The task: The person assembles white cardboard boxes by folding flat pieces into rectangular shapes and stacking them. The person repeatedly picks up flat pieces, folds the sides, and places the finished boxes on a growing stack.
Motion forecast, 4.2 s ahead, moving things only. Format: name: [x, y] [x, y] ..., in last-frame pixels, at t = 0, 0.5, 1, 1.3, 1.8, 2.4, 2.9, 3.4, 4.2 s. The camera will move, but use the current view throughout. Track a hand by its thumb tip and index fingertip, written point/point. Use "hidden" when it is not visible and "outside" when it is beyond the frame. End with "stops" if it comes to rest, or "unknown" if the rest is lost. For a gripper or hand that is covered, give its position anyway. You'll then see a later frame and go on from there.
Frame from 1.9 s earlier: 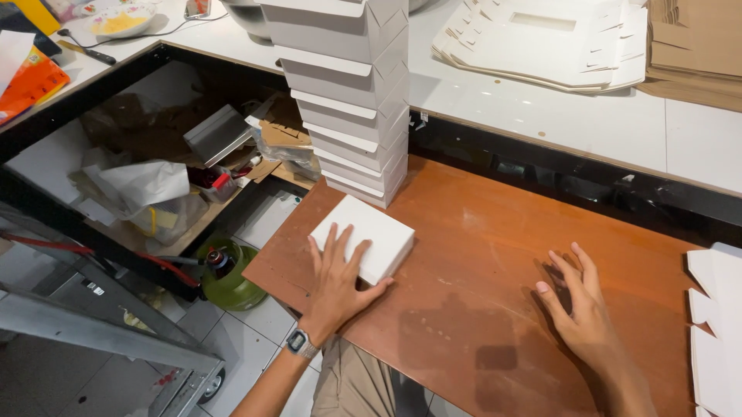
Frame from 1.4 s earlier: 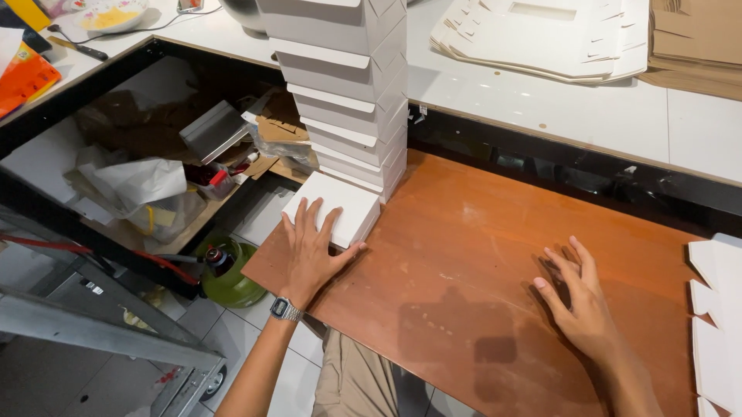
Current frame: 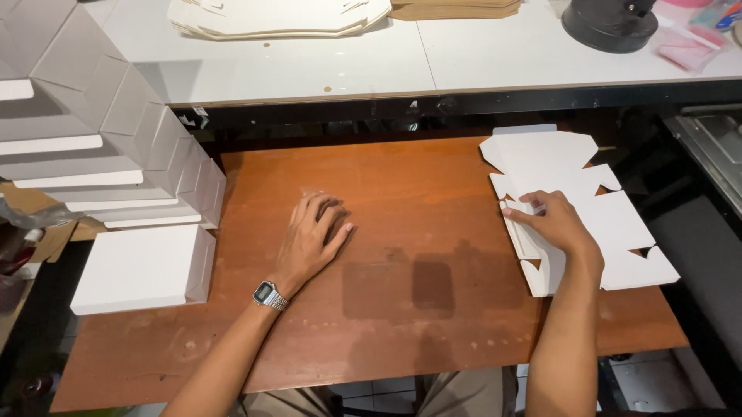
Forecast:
white die-cut cardboard box blank: [574, 214] [572, 207] [377, 242] [363, 268] [384, 266] [389, 268] [390, 271] [348, 257] [347, 261]
left hand: [351, 226]/[344, 213] [354, 232]/[349, 227] [335, 206]/[369, 217] [274, 188]/[326, 195] [327, 210]/[338, 208] [363, 239]/[358, 220] [426, 238]/[397, 199] [416, 266]/[398, 230] [411, 240]/[406, 236]
right hand: [506, 214]/[525, 204] [548, 188]/[549, 195] [444, 290]/[429, 283] [455, 243]/[445, 239] [432, 226]/[423, 195] [408, 254]/[408, 225] [443, 188]/[448, 169] [447, 198]/[435, 188] [426, 206]/[428, 195]

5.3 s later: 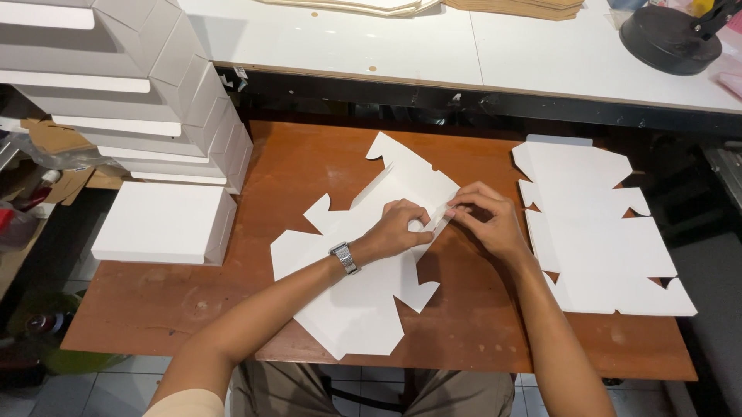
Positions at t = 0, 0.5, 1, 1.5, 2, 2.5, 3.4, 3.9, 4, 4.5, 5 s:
white die-cut cardboard box blank: [365, 247] [362, 247] [362, 249] [364, 246] [362, 281] [366, 278] stops
left hand: [433, 236]/[423, 233] [438, 237]/[427, 233] [442, 240]/[426, 233] [406, 198]/[385, 178] [409, 234]/[407, 228] [421, 229]/[427, 219] [422, 229]/[422, 225] [422, 230]/[420, 226] [420, 225]/[422, 224] [413, 224]/[416, 222] [413, 223]/[416, 223]
right hand: [446, 213]/[448, 205] [444, 215]/[445, 212] [441, 215]/[436, 213] [445, 232]/[446, 223] [460, 210]/[466, 209] [449, 211]/[449, 226] [446, 214]/[438, 219] [442, 218]/[435, 220] stops

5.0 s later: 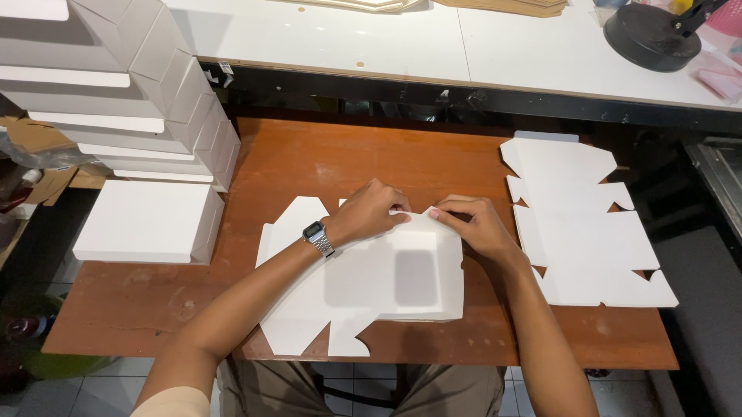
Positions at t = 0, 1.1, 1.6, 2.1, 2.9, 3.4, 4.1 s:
white die-cut cardboard box blank: [356, 272] [366, 253] [393, 247] [411, 236] [414, 232] [402, 210] [415, 190]
left hand: [403, 219]/[406, 219] [362, 171]/[382, 146] [319, 190]/[337, 194] [335, 248]/[329, 254] [346, 247]/[345, 248] [350, 227]/[343, 231] [373, 240]/[370, 240]
right hand: [431, 215]/[423, 219] [474, 176]/[461, 187] [469, 178]/[458, 195] [443, 204]/[445, 220] [419, 247]/[413, 246] [415, 289]/[400, 259] [407, 232]/[413, 236]

